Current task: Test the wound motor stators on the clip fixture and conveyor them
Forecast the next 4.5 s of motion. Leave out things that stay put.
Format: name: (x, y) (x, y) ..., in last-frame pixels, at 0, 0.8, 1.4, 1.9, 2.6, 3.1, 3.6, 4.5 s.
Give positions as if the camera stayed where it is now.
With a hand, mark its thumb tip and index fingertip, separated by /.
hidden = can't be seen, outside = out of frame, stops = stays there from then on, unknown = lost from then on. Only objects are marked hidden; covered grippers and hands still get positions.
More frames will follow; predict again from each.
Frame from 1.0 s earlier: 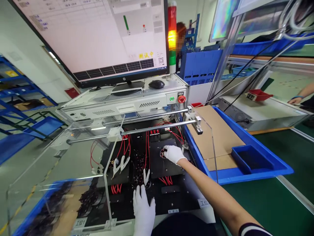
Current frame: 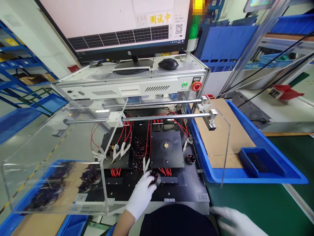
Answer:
copper-wound stator: (155, 178) (166, 145) stops
white test clip with red leads: (186, 144) (187, 142) (179, 144) (177, 143) (175, 145) stops
white test clip with red leads: (190, 140) hidden hidden hidden (186, 141) (185, 142) (186, 142) (185, 147)
left hand: (153, 182)/(157, 179) (165, 154)/(167, 152) (174, 154)/(174, 154) (174, 153)/(174, 154) (173, 153)/(173, 153) (173, 153)/(173, 153) (173, 153)/(173, 153) (163, 155)/(168, 153)
right hand: (211, 214)/(201, 202) (186, 142)/(187, 136) (175, 134)/(177, 130) (174, 133)/(177, 129) (179, 136)/(182, 132) (178, 136)/(181, 137) (179, 139)/(183, 136) (182, 137)/(192, 132)

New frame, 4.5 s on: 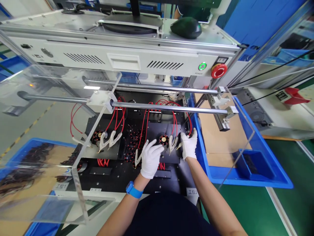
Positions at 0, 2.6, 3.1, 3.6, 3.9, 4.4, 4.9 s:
clear acrylic sliding cover: (47, 143) hidden (161, 167) stops
white test clip with red leads: (81, 140) (81, 140) (81, 140) (82, 128) (64, 148) stops
white test clip with red leads: (104, 142) (104, 142) (104, 142) (102, 139) (103, 145) (115, 141) (118, 140)
white test clip with red leads: (115, 138) (115, 138) (115, 138) (113, 135) (113, 138) (123, 135) (124, 138)

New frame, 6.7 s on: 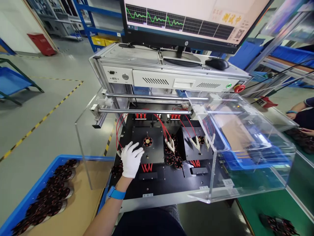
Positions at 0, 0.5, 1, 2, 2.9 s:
white test clip with red leads: (169, 144) (169, 144) (168, 147) (158, 145) (155, 143)
white test clip with red leads: (172, 144) (172, 144) (171, 146) (162, 147) (166, 143)
left hand: (141, 151)/(143, 149) (138, 147)/(138, 147) (131, 146)/(132, 144) (151, 152)/(152, 152) (151, 151)/(151, 150)

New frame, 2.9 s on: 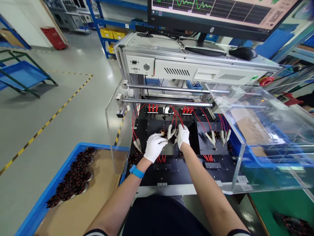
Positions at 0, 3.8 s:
copper-wound stator: (163, 134) (156, 132)
white test clip with red leads: (228, 136) (223, 130)
white test clip with red leads: (181, 136) (170, 134)
left hand: (167, 143)/(167, 142) (252, 154)/(244, 143)
right hand: (180, 124)/(179, 125) (223, 125)/(222, 124)

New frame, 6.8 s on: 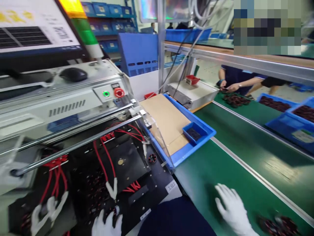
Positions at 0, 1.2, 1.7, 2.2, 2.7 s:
white test clip with red leads: (145, 151) (145, 151) (145, 151) (145, 144) (135, 157)
right hand: (219, 200)/(218, 189) (125, 167)/(132, 171) (130, 165)/(137, 169) (142, 143)/(142, 133) (122, 147)/(124, 143)

